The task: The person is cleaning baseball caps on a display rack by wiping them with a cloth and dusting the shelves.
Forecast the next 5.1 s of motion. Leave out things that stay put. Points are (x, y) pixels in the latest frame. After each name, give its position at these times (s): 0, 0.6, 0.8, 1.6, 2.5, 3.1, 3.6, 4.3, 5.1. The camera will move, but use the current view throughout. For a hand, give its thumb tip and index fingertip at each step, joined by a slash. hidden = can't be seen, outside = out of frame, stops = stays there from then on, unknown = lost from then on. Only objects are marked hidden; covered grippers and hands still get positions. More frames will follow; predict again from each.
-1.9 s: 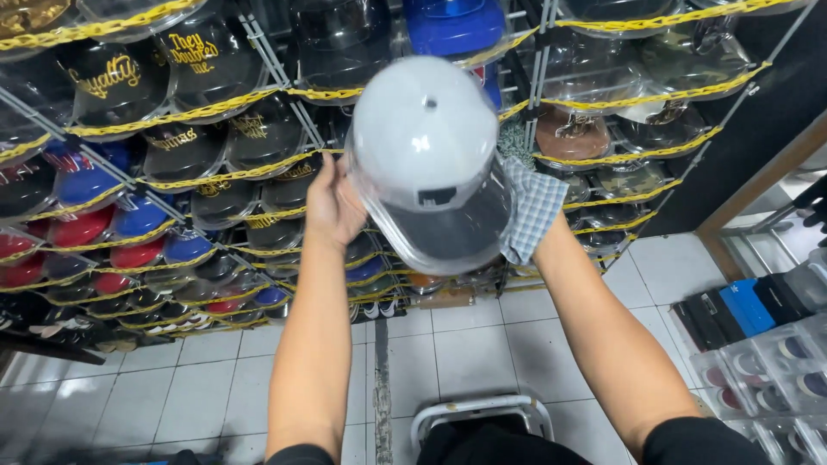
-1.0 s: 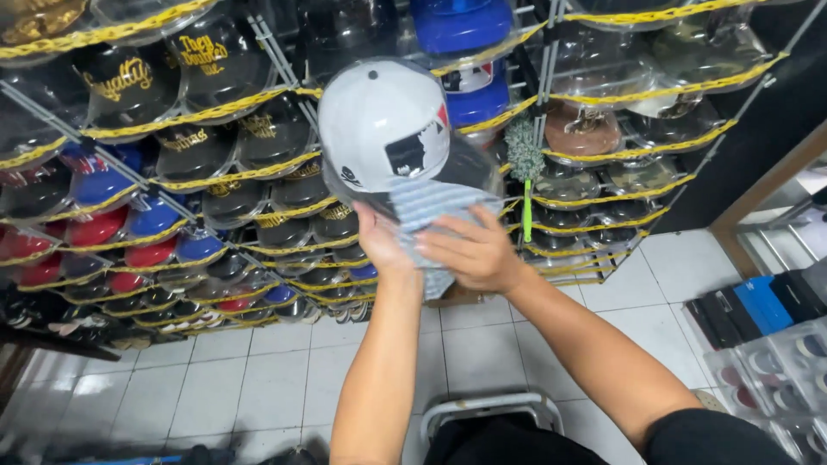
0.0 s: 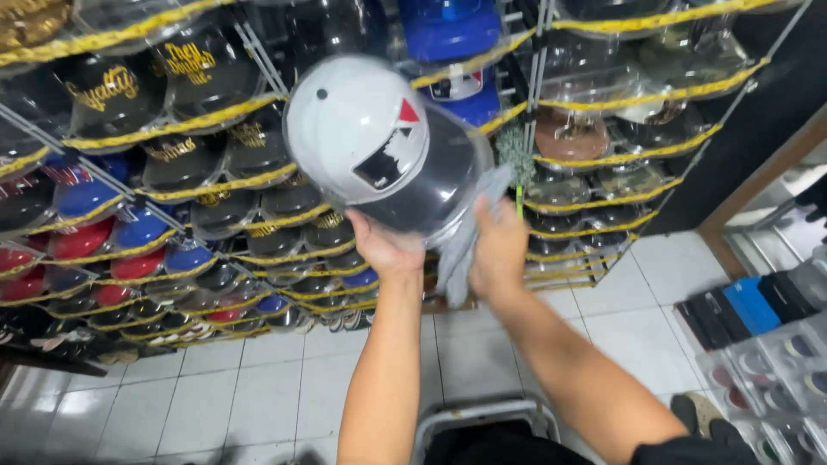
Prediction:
white cap with black brim in clear case: (381, 149) (376, 154) (379, 154) (381, 166) (392, 150) (372, 157) (361, 163) (386, 172) (437, 231)
blue checkered cloth: (465, 243) (470, 224) (481, 197) (474, 258) (471, 258) (472, 251) (459, 265) (502, 233) (518, 211)
left hand: (347, 206)/(366, 175) (344, 214)/(364, 185) (344, 215)/(362, 185) (346, 216)/(365, 186) (371, 223)/(387, 188) (347, 224)/(362, 188) (339, 231)/(359, 195) (350, 236)/(371, 204) (372, 216)/(386, 211)
right hand: (468, 194)/(475, 188) (482, 189)/(493, 177) (479, 161)/(490, 149) (494, 232)/(494, 221) (463, 240)/(477, 224) (473, 221)/(476, 203) (470, 222)/(473, 218) (506, 186)/(500, 184) (515, 171)/(497, 170)

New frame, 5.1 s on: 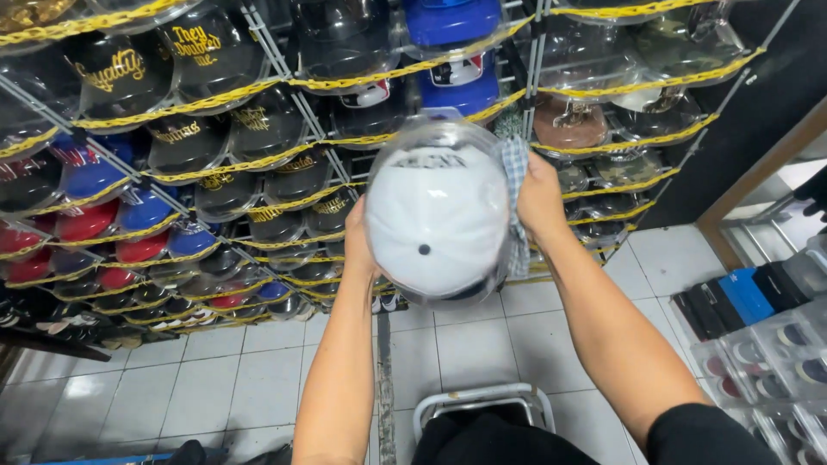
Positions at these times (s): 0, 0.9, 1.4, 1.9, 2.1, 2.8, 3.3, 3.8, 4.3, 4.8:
white cap with black brim in clear case: (437, 213) (471, 206) (466, 263) (452, 251) (443, 215) (443, 272) (430, 234) (435, 223) (411, 205) (382, 211)
blue checkered cloth: (516, 194) (571, 180) (506, 206) (456, 178) (515, 195) (527, 245) (511, 252) (498, 308) (479, 220) (434, 268)
left hand: (374, 198)/(387, 194) (361, 192)/(371, 187) (400, 189)/(406, 187) (439, 169)/(439, 169) (367, 177)/(379, 166) (409, 219)/(414, 225) (347, 184)/(346, 165) (370, 256)/(400, 245) (378, 245)/(383, 228) (355, 251)/(369, 234)
right hand: (513, 154)/(496, 154) (564, 178)/(551, 178) (516, 205)/(508, 202) (458, 163)/(458, 175) (514, 152)/(501, 150) (503, 204)/(496, 205) (493, 214)/(482, 212) (492, 225)/(488, 224) (441, 251)/(449, 235) (459, 278)/(456, 267)

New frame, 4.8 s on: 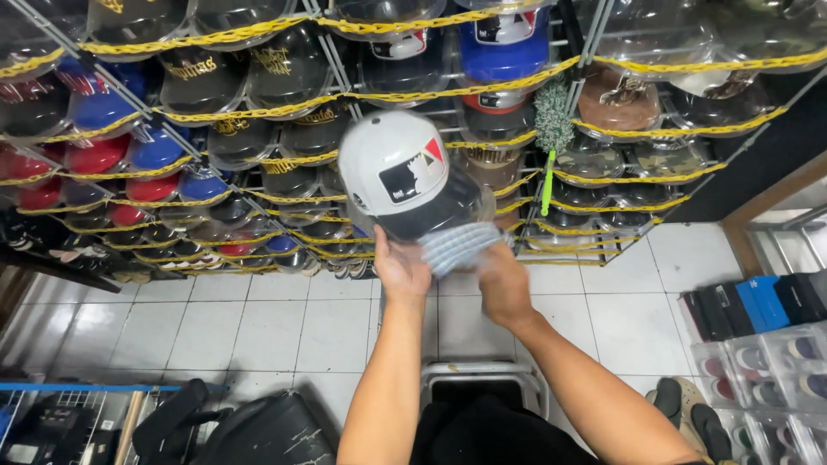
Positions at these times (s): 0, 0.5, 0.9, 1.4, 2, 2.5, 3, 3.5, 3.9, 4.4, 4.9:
white cap with black brim in clear case: (408, 178) (447, 215) (386, 236) (370, 239) (333, 239) (306, 262) (302, 248) (311, 247) (316, 253) (307, 260) (306, 263)
blue checkered cloth: (457, 245) (452, 327) (420, 306) (408, 307) (376, 305) (350, 320) (350, 304) (357, 308) (359, 315) (353, 323) (350, 324)
green fluffy duster: (553, 127) (553, 127) (556, 112) (540, 134) (445, 114) (374, 117) (367, 126) (362, 127) (372, 122) (421, 136) (441, 121)
left hand: (376, 219)/(392, 202) (394, 251)/(413, 233) (349, 278)/(365, 260) (337, 280)/(348, 264) (298, 284)/(309, 262) (276, 307)/(290, 287) (273, 289)/(285, 272) (281, 290)/(290, 273) (283, 294)/(293, 276) (276, 302)/(286, 285) (274, 306)/(284, 287)
right hand: (484, 260)/(481, 247) (482, 232)/(476, 225) (541, 182)/(565, 179) (531, 249)/(528, 254) (463, 183)/(468, 165) (461, 197)/(441, 162) (453, 214)/(430, 184) (434, 209)/(429, 200) (430, 192)/(428, 197) (443, 207)/(450, 183) (447, 192)/(446, 188)

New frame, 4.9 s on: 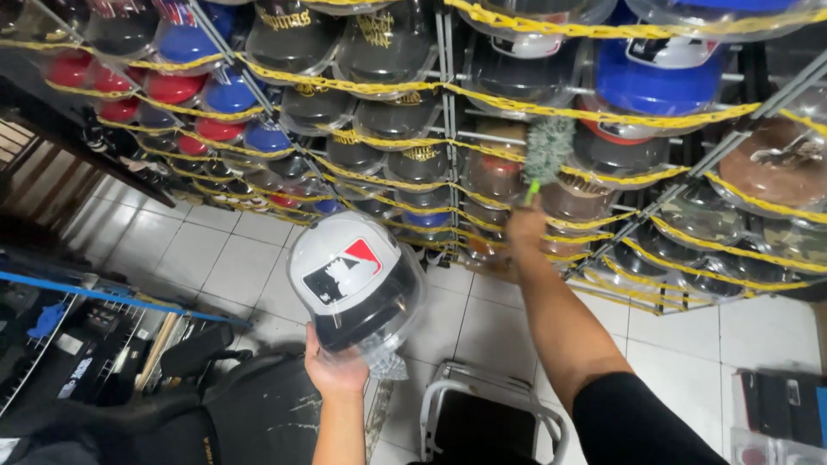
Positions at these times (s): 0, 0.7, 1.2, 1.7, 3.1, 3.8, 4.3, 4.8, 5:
white cap with black brim in clear case: (354, 280) (371, 291) (383, 297) (377, 304) (394, 314) (436, 286) (436, 290) (451, 288) (461, 287)
blue checkered cloth: (386, 362) (399, 378) (409, 389) (406, 394) (415, 401) (442, 374) (437, 376) (445, 373) (449, 372)
green fluffy duster: (545, 152) (481, 174) (542, 179) (468, 213) (673, 158) (658, 233) (804, 343) outside (783, 464)
left hand: (311, 323)/(324, 301) (323, 333)/(338, 313) (334, 338)/(351, 320) (330, 350)/(347, 326) (348, 345)/(360, 328) (382, 312)/(397, 299) (382, 313)/(397, 301) (397, 304)/(411, 290) (406, 303)/(417, 289)
right hand: (516, 213)/(516, 210) (475, 263)/(503, 231) (513, 271)/(520, 248) (520, 313)/(520, 280) (645, 212)/(658, 188) (623, 344)/(639, 321) (683, 452)/(663, 448) outside outside

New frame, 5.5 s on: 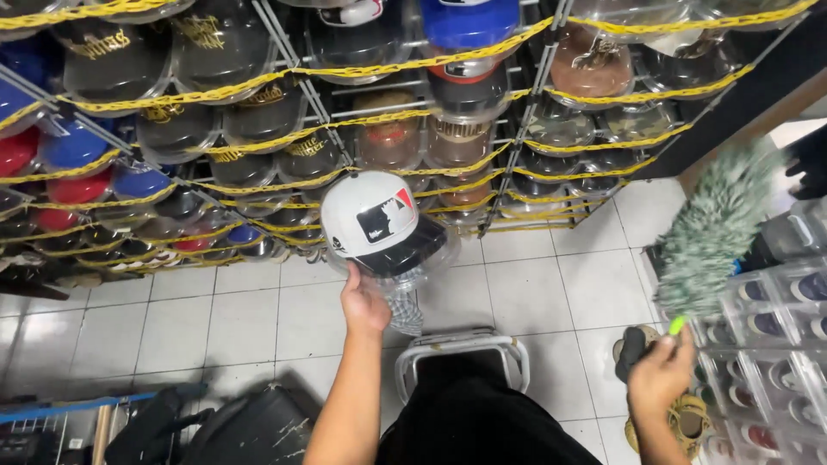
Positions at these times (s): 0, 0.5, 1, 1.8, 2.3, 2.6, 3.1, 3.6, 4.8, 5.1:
white cap with black brim in clear case: (381, 227) (379, 240) (357, 257) (363, 255) (381, 255) (378, 254) (385, 236) (389, 245) (388, 240) (409, 217)
blue checkered cloth: (403, 307) (396, 320) (374, 338) (376, 336) (390, 336) (389, 334) (398, 316) (400, 326) (411, 317) (419, 305)
green fluffy duster: (711, 235) (632, 282) (589, 273) (534, 329) (505, 359) (514, 325) (535, 245) (537, 108) (522, 92) (522, 92)
left hand: (352, 261)/(368, 244) (342, 274)/(357, 254) (319, 291)/(332, 271) (318, 287)/(328, 270) (339, 283)/(350, 266) (335, 281)/(345, 265) (344, 262)/(355, 244) (347, 270)/(358, 253) (352, 276)/(367, 257) (373, 254)/(391, 238)
right hand: (664, 340)/(677, 326) (651, 345)/(652, 337) (585, 345)/(589, 331) unknown

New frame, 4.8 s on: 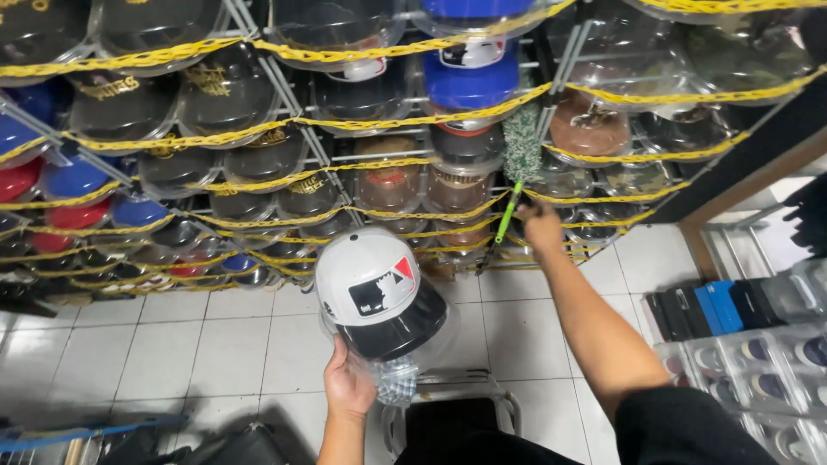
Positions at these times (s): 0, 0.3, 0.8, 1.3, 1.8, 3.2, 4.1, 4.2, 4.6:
white cap with black brim in clear case: (379, 296) (401, 274) (397, 209) (375, 160) stops
blue checkered cloth: (397, 381) (406, 367) (369, 358) (346, 424) (353, 422) (378, 414) (381, 404) (385, 397) (429, 324)
red cap with black brim in clear case: (465, 142) (465, 142) (465, 142) (465, 142) (465, 142) (465, 142) (466, 148) (466, 148) (474, 156)
left hand: (338, 334)/(356, 312) (361, 310)/(382, 293) (344, 312)/(358, 305) (314, 396)/(331, 386) (323, 395)/(341, 387) (348, 382)/(365, 374) (349, 367)/(368, 357) (354, 360)/(373, 351) (411, 274)/(420, 272)
right hand: (518, 208)/(528, 206) (471, 294)/(456, 296) (429, 250)/(441, 229) (398, 182)/(419, 176) (395, 147)/(399, 152) (501, 170)/(503, 179) (489, 140)/(514, 154) (495, 151)/(516, 161) (506, 167)/(516, 158)

